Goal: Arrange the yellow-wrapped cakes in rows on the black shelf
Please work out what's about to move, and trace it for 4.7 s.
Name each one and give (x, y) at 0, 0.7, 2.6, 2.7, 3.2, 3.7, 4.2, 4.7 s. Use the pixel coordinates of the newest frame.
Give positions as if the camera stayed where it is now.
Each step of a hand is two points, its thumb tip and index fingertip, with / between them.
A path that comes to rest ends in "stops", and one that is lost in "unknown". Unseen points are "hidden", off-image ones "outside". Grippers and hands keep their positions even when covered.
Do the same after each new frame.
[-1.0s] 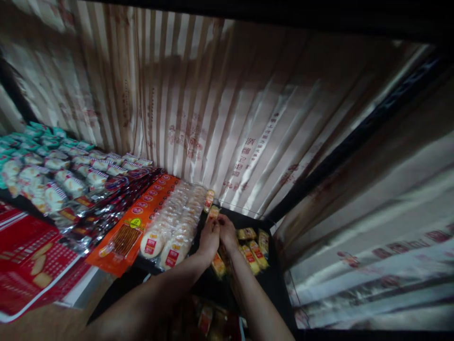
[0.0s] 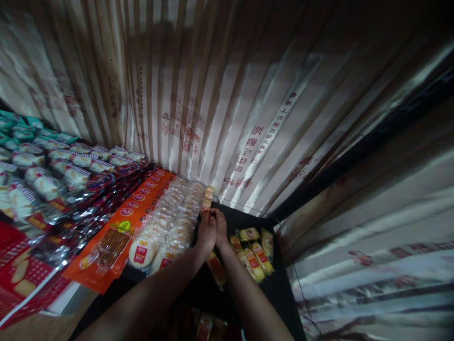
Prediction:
yellow-wrapped cake: (216, 270) (209, 262) (216, 244) (216, 238) (205, 214) (205, 210) (203, 215) (203, 215)
yellow-wrapped cake: hidden hidden hidden hidden hidden hidden (223, 264) (235, 296)
left hand: (211, 219)/(212, 211) (204, 282)/(210, 266) (211, 262)/(208, 254) (210, 264)/(208, 255) (211, 238)/(208, 222) (205, 228)/(206, 217) (217, 258)/(216, 244) (227, 306)/(229, 288)
right hand: (210, 217)/(208, 213) (216, 274)/(212, 266) (223, 243)/(228, 230) (221, 238)/(227, 226) (208, 217)/(209, 208) (206, 216)/(208, 208) (227, 238)/(225, 229) (245, 306)/(246, 286)

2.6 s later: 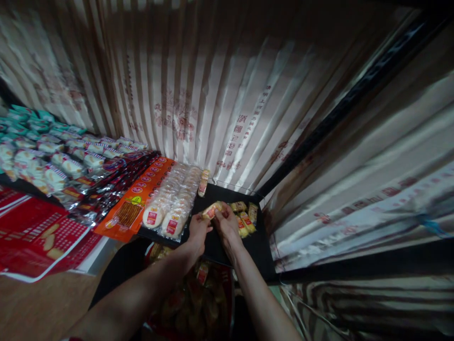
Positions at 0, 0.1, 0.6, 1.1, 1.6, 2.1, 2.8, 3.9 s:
yellow-wrapped cake: (212, 211) (213, 208) (204, 190) (203, 188) (202, 192) stops
yellow-wrapped cake: hidden hidden hidden hidden (218, 224) (227, 246) (215, 248) (209, 216)
left hand: (208, 221)/(206, 216) (208, 223)/(206, 218) (208, 205)/(206, 195) (204, 199)/(204, 192) (213, 221)/(212, 212) (221, 250)/(222, 240) (212, 243)/(213, 237) (207, 219)/(202, 215)
right hand: (217, 208)/(222, 201) (216, 206)/(221, 198) (206, 194)/(207, 187) (204, 193)/(206, 187) (221, 205)/(220, 200) (233, 249)/(235, 239) (218, 243)/(219, 236) (214, 215)/(218, 210)

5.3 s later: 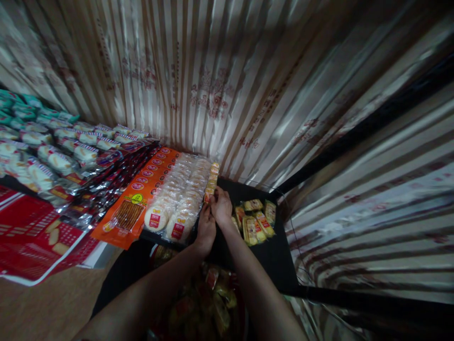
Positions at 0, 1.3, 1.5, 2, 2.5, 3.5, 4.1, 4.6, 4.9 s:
yellow-wrapped cake: hidden (217, 244) (216, 251) (224, 258) (226, 246) (213, 202) (210, 200) stops
left hand: (215, 215)/(214, 203) (212, 256)/(217, 250) (210, 262)/(213, 252) (213, 251)/(206, 235) (217, 252)/(212, 248) (214, 229)/(214, 213) (212, 221)/(212, 210) (215, 229)/(215, 216) (231, 246)/(232, 235)
right hand: (214, 196)/(215, 187) (220, 258)/(220, 244) (221, 261)/(221, 246) (231, 266)/(227, 255) (229, 255)/(230, 249) (216, 209)/(218, 199) (212, 203)/(216, 195) (225, 212)/(224, 204) (246, 241)/(254, 232)

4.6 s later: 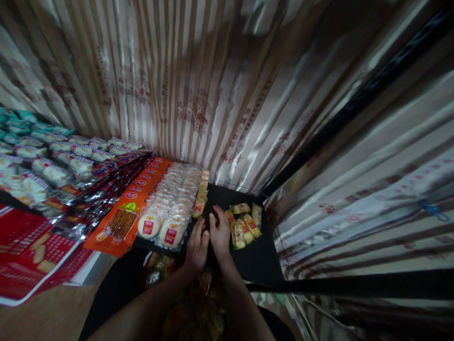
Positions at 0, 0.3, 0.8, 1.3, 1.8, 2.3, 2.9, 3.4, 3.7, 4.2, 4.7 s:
yellow-wrapped cake: (238, 235) (238, 235) (227, 244) (213, 251) (210, 240) (198, 218) (196, 215) stops
yellow-wrapped cake: (230, 218) (230, 218) (230, 218) (230, 218) (230, 218) (230, 218) (230, 218) (229, 219) (215, 231) (209, 254) (204, 255)
left hand: (205, 231)/(205, 219) (220, 246)/(221, 236) (218, 254)/(217, 242) (207, 253)/(202, 235) (208, 250)/(205, 242) (197, 250)/(199, 233) (198, 246)/(201, 224) (199, 255)/(205, 238) (202, 269)/(207, 247) (200, 265)/(196, 247) (202, 267)/(203, 257)
right hand: (213, 215)/(213, 208) (234, 241)/(240, 232) (230, 256)/(230, 244) (220, 263)/(216, 259) (218, 246)/(221, 235) (204, 217)/(203, 208) (201, 217)/(202, 206) (225, 228)/(224, 218) (222, 245)/(214, 234) (219, 271)/(214, 260) (211, 266)/(211, 262)

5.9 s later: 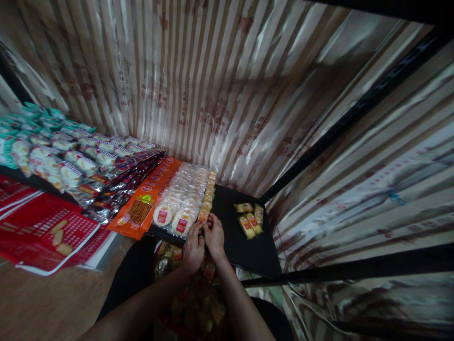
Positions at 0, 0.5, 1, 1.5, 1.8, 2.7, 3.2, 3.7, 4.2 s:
yellow-wrapped cake: (247, 226) (247, 226) (245, 228) (222, 243) (222, 247) (207, 236) (205, 223) (202, 222) (199, 223)
left hand: (200, 238)/(204, 225) (200, 239)/(205, 228) (207, 258)/(215, 246) (213, 253)/(212, 238) (220, 248)/(215, 239) (202, 241)/(208, 229) (200, 243)/(206, 229) (197, 246)/(204, 233) (207, 263)/(218, 257)
right hand: (207, 222)/(209, 214) (210, 224)/(212, 215) (248, 240)/(248, 232) (235, 257)/(229, 241) (235, 261)/(231, 245) (213, 242)/(212, 227) (208, 230)/(209, 223) (207, 230)/(207, 223) (237, 246)/(234, 236)

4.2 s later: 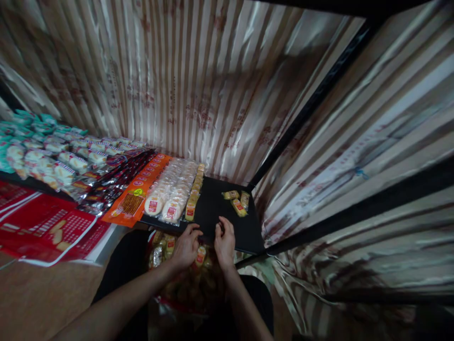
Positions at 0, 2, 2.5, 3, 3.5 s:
yellow-wrapped cake: (239, 207) (211, 171) stops
yellow-wrapped cake: (231, 195) (231, 195) (231, 195) (228, 200) (225, 205)
right hand: (220, 225)/(219, 217) (211, 177)/(212, 177) (210, 177)/(209, 175) (229, 197)/(226, 192) (228, 209)/(223, 198)

